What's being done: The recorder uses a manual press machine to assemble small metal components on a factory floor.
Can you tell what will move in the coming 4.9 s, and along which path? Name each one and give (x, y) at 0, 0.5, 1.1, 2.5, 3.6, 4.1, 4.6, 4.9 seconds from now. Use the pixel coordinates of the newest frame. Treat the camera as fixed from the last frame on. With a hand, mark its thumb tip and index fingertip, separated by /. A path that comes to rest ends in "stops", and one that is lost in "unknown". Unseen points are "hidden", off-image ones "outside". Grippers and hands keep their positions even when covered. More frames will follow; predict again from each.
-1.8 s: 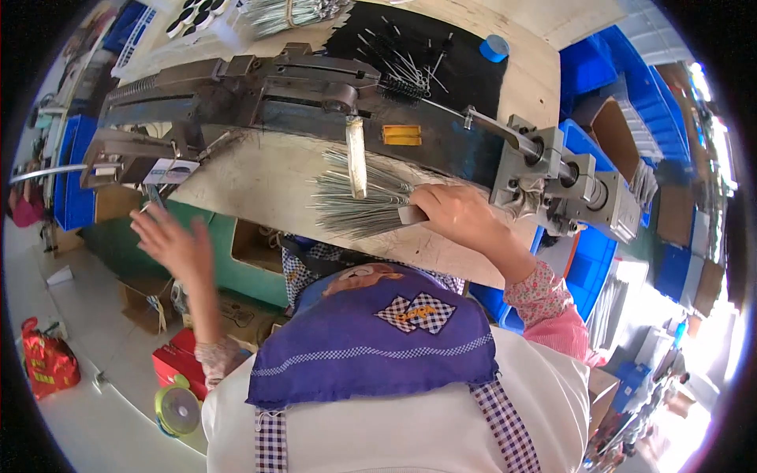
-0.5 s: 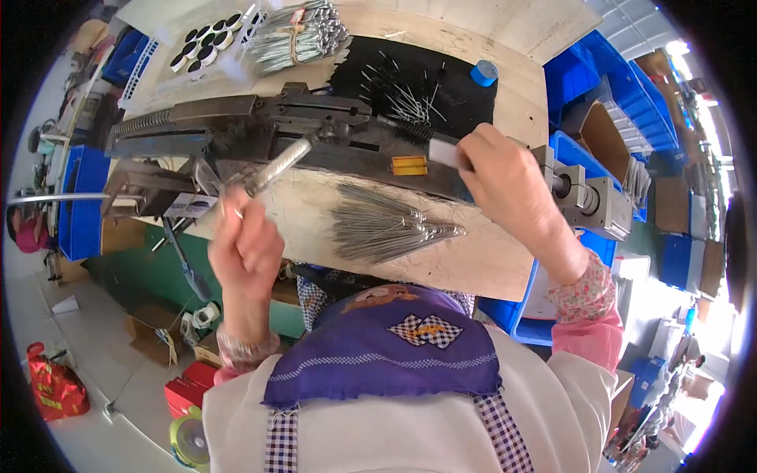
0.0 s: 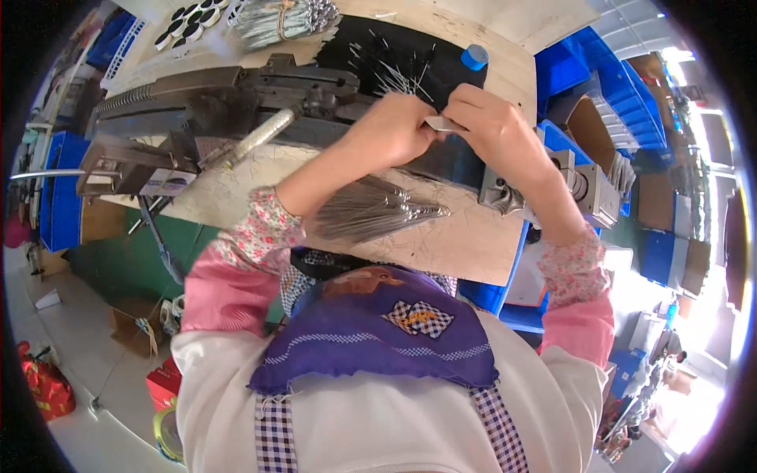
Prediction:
small yellow bristle holder: (398, 143) (398, 143) (398, 143) (451, 78) (395, 101) (393, 97) stops
flat metal scraper plate: (444, 124) (393, 88) (379, 112) (443, 63) (404, 84) (402, 88) (406, 85) (411, 119)
silver clamp lever handle: (261, 135) (261, 135) (339, 151) (358, 145) stops
looped wire brush stem: (301, 103) (372, 84) hidden (429, 111) stops
left hand: (429, 132)/(430, 134) (305, 138)/(325, 151) (324, 181)/(313, 159) (396, 105)/(406, 119) (334, 95)/(402, 97) (333, 89)/(401, 92) (324, 90)/(392, 91) (331, 84)/(394, 94)
right hand: (447, 120)/(449, 113) (378, 94)/(379, 82) (397, 114)/(389, 104) (468, 78)/(458, 68) (430, 102)/(415, 86) (426, 95)/(417, 87) (426, 96)/(422, 82) (422, 115)/(415, 93)

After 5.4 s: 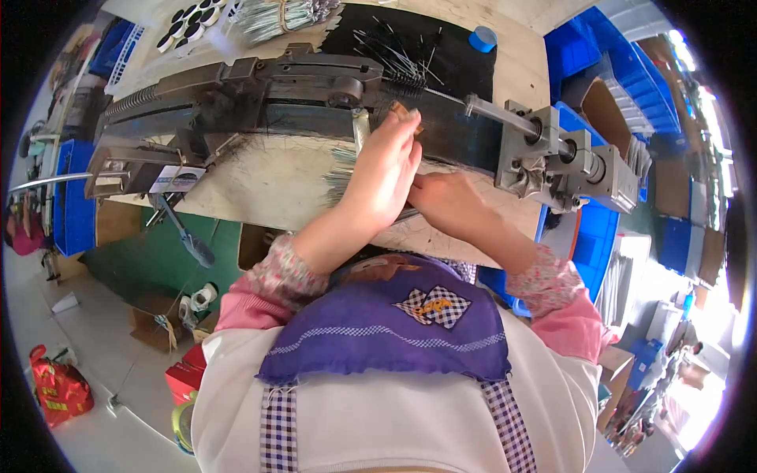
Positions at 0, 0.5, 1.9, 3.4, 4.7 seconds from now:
small yellow bristle holder: (403, 115) (375, 154) (375, 154) (375, 154) (402, 166)
flat metal scraper plate: (423, 150) (430, 188) hidden (380, 76) hidden
silver clamp lever handle: (361, 128) (361, 128) (361, 128) (343, 141) (354, 144)
blue-gray cutter lever: (184, 234) (149, 248) (183, 230) stops
looped wire brush stem: (438, 93) (438, 93) (403, 42) hidden hidden
looped wire brush stem: hidden hidden (434, 138) (361, 73) (426, 86)
left hand: (401, 118)/(403, 119) (166, 264)/(132, 264) (427, 153)/(426, 164) (370, 151)/(355, 139) (310, 138)/(325, 152)
right hand: (421, 198)/(416, 189) (439, 189)/(432, 178) (421, 62)/(432, 57) (378, 82)/(381, 74) (425, 175)/(420, 162)

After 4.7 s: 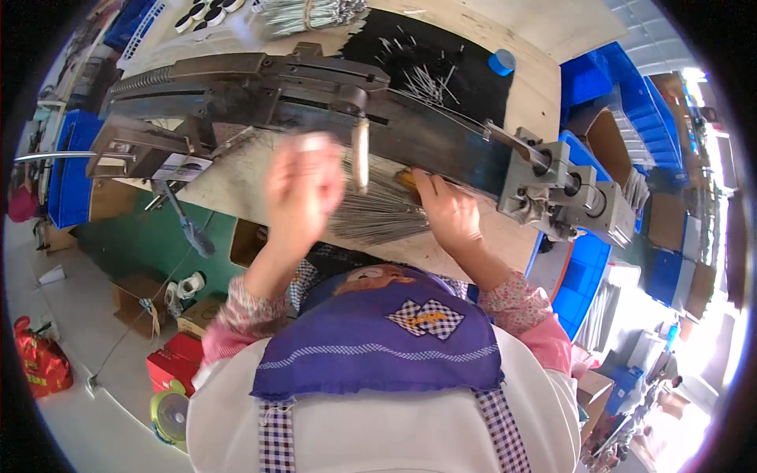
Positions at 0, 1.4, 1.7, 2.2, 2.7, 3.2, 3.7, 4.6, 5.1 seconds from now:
small yellow bristle holder: (407, 180) (419, 96) (410, 98) (416, 94) (406, 94) (416, 109) (409, 175) stops
flat metal scraper plate: hidden (470, 63) (419, 91) (425, 90) (422, 89) hidden hidden (516, 145) (451, 136)
silver clamp lever handle: (361, 155) (361, 155) (361, 155) (361, 155) (361, 155) (361, 155) (361, 155) (361, 155) (286, 112)
looped wire brush stem: (438, 110) (438, 110) (438, 110) (438, 110) (438, 110) (438, 110) (438, 110) (456, 115) (445, 112)
looped wire brush stem: hidden hidden hidden hidden hidden hidden hidden (321, 156) (229, 124)
left hand: (324, 144)/(336, 160) (363, 79)/(435, 94) (353, 93)/(424, 95) (356, 83)/(423, 88) (344, 81)/(414, 91) (387, 91)/(414, 101) (282, 226)/(252, 181) (340, 183)/(351, 198) (256, 130)/(266, 118)
right hand: (429, 191)/(425, 178) (487, 87)/(469, 60) (450, 109)/(434, 89) (451, 97)/(441, 85) (451, 108)/(451, 88) (454, 152)/(451, 139) (416, 221)/(415, 212) (493, 137)/(491, 128) (479, 133)/(480, 131)

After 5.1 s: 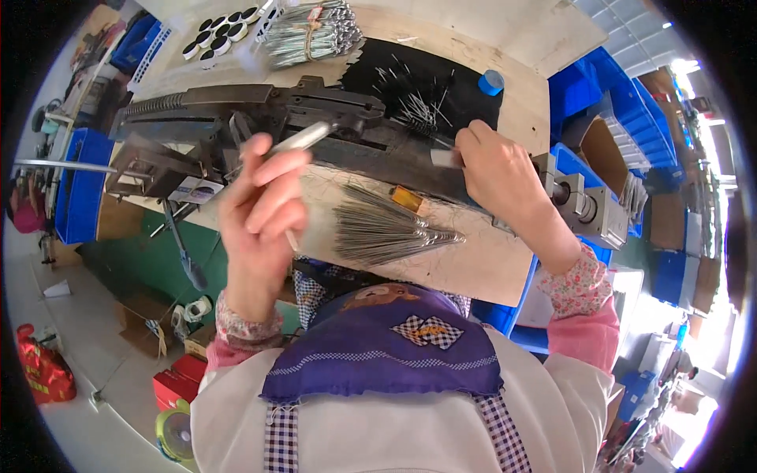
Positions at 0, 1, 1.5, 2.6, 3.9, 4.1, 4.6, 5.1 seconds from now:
small yellow bristle holder: (407, 199) (407, 199) (407, 199) hidden (428, 135) (430, 138) (410, 123) (405, 124)
flat metal scraper plate: (445, 157) (419, 117) (396, 112) hidden (439, 105) (448, 113) (431, 115) (412, 118)
silver clamp lever handle: (296, 143) (284, 156) (350, 164) (364, 178) stops
looped wire brush stem: (246, 154) (386, 113) (378, 108) (440, 130) (403, 124) (403, 126) (451, 137) (451, 137)
left hand: (270, 159)/(279, 148) (360, 154)/(372, 151) (345, 145)/(374, 152) (243, 167)/(261, 171) (408, 130)/(422, 151) (412, 132)/(424, 152) (370, 111)/(439, 126) (350, 118)/(413, 119)
right hand: (471, 153)/(470, 151) (406, 117)/(407, 110) (388, 119)/(391, 112) (430, 166)/(446, 156) (431, 127)/(425, 123) (436, 128)/(429, 123) (460, 97)/(446, 68) (439, 122)/(425, 109)

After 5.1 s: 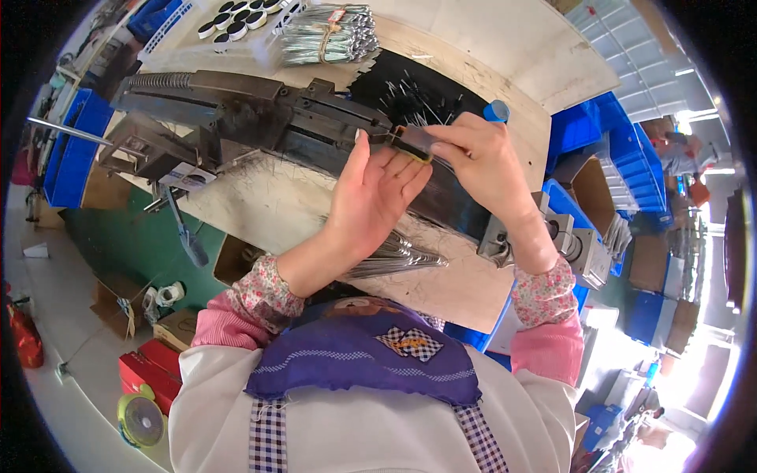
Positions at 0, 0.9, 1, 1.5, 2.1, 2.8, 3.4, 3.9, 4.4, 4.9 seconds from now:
small yellow bristle holder: (412, 144) (408, 142) (404, 140) (414, 160) (420, 203) stops
flat metal scraper plate: (419, 138) (424, 132) (419, 152) (404, 213) (392, 258) (403, 210) (414, 157) (427, 146) (440, 135) (413, 129)
silver clamp lever handle: (362, 192) (362, 192) (362, 192) (362, 192) (362, 192) (362, 192) (362, 192) (362, 192) (349, 176) (327, 153)
blue-gray cutter lever: (183, 231) (183, 231) (183, 231) (183, 231) (172, 205) hidden hidden (172, 240) stops
looped wire brush stem: (456, 166) (456, 166) (456, 166) (456, 166) (456, 166) hidden hidden (448, 86) hidden hidden
looped wire brush stem: hidden hidden hidden hidden hidden hidden (357, 139) (462, 207) (415, 130) (396, 120)
left hand: (357, 129)/(419, 139) (349, 125)/(414, 139) (351, 126)/(416, 142) (394, 143)/(414, 149) (194, 236)/(157, 216) (353, 251)/(378, 233) (333, 167)/(343, 185) (439, 215)/(430, 226) (386, 123)/(395, 120) (298, 112)/(345, 149)
right hand: (444, 147)/(433, 131) (441, 156)/(437, 127) (438, 170)/(429, 132) (442, 227)/(436, 210) (406, 260)/(405, 254) (453, 260)/(474, 232) (438, 173)/(441, 165) (454, 109)/(461, 102) (427, 140)/(424, 127) (400, 134)/(403, 130)

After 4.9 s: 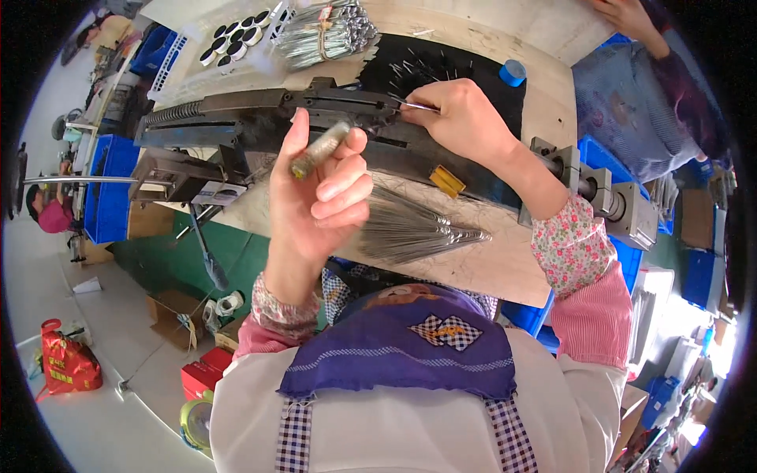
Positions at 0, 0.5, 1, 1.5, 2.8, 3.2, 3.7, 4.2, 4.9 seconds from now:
small yellow bristle holder: (447, 181) (447, 181) (448, 168) (472, 228) (476, 93) (425, 122) (436, 118) (435, 121) (421, 120)
flat metal scraper plate: (421, 106) (412, 110) hidden hidden (495, 70) (439, 102) (455, 81) (448, 94) (426, 107)
silver clamp lever handle: (321, 149) (380, 172) (378, 175) (378, 175) (378, 175) (378, 175) (378, 175) hidden hidden
looped wire brush stem: (399, 101) (397, 110) (445, 130) (445, 130) (451, 128) (445, 132) (450, 130) stops
left hand: (296, 116)/(343, 141) (396, 187)/(394, 168) (220, 258)/(206, 252) (254, 177)/(269, 181) (453, 127)/(460, 146) (432, 125)/(445, 140) (416, 120)/(438, 143) (374, 115)/(453, 114) (361, 111)/(435, 108)
right hand: (408, 113)/(411, 109) (407, 115)/(413, 108) (452, 163)/(461, 158) (475, 220)/(487, 215) (485, 86)/(480, 79) (448, 113)/(439, 110) (442, 105)/(433, 107) (456, 117)/(449, 78) (446, 111)/(441, 106)

